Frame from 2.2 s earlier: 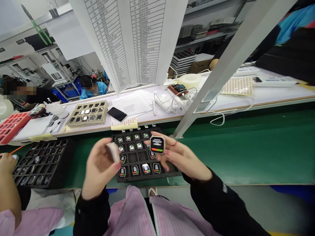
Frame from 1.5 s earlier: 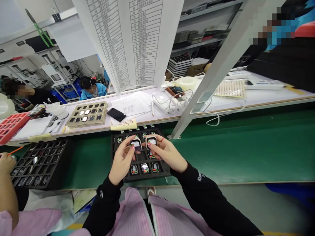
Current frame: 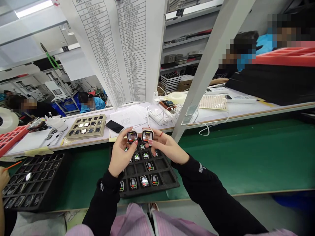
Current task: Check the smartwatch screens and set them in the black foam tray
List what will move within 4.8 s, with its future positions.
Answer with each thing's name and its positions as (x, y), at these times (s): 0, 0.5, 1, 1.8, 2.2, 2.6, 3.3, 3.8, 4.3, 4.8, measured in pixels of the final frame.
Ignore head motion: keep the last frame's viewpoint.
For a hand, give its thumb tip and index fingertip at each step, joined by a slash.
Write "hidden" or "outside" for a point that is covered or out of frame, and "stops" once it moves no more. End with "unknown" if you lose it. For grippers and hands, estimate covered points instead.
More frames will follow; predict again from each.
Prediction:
white-cased smartwatch: (132, 136) (136, 138) (137, 138) (130, 165) (133, 168) stops
white-cased smartwatch: (147, 136) (152, 136) (150, 137) (145, 162) (140, 167) stops
left hand: (137, 141)/(132, 129) (137, 138)/(136, 130) (140, 142)/(137, 132) (134, 168)/(131, 159) (135, 173)/(132, 163) (121, 163)/(114, 158) (123, 161)/(118, 156) (124, 163)/(122, 156) stops
right hand: (149, 140)/(142, 129) (152, 137)/(146, 130) (150, 139)/(144, 132) (144, 167)/(143, 156) (143, 171)/(140, 163) (158, 154)/(158, 151) (157, 152)/(156, 153) stops

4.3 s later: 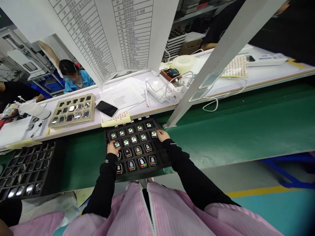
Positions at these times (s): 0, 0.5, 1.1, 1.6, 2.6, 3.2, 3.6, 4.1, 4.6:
white-cased smartwatch with yellow-taped battery: (117, 144) (117, 145) (117, 146) (121, 144) (117, 144) (130, 156) (133, 163) (137, 165) (135, 164)
left hand: (119, 148)/(115, 141) (120, 148)/(117, 141) (119, 148)/(116, 143) (122, 147)/(120, 141) (115, 142)/(114, 140) (127, 157)/(128, 149) (134, 166)/(134, 157) (133, 167)/(139, 160) (141, 173)/(133, 157)
right hand: (154, 131)/(155, 132) (153, 131)/(154, 131) (154, 131)/(154, 131) (157, 135)/(155, 133) (159, 134)/(157, 133) (133, 159)/(133, 157) (135, 169)/(135, 164) (140, 167)/(139, 164) (142, 161)/(137, 160)

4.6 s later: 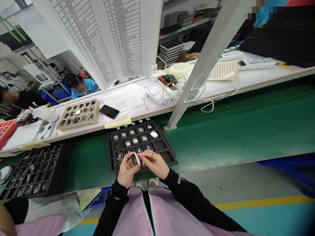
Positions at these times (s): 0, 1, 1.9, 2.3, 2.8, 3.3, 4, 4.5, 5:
white-cased smartwatch with yellow-taped battery: (135, 159) (123, 163) (128, 160) (130, 155) (126, 155) (129, 155) (132, 158) (134, 158) (135, 160)
white-cased smartwatch: (154, 134) (153, 136) (140, 148) (140, 151) (152, 151) stops
left hand: (141, 166)/(134, 154) (129, 166)/(122, 158) (135, 164)/(128, 152) (130, 159)/(130, 148) (118, 154)/(130, 150) (121, 153)/(133, 151) (129, 156)/(133, 151) (129, 157)/(134, 151) (132, 162)/(137, 155)
right hand: (141, 156)/(137, 156) (151, 133)/(152, 132) (140, 145)/(138, 146) (141, 149)/(139, 148) (151, 155)/(151, 146) (148, 150)/(146, 146) (134, 157)/(136, 155) (137, 157)/(138, 153) (135, 157)/(138, 152)

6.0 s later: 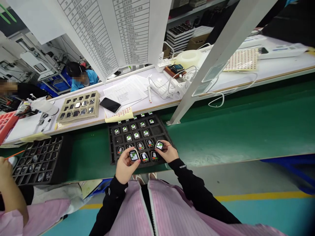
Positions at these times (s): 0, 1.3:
white-cased smartwatch: (159, 146) (152, 153)
right hand: (155, 149)/(159, 143) (151, 154)/(147, 147)

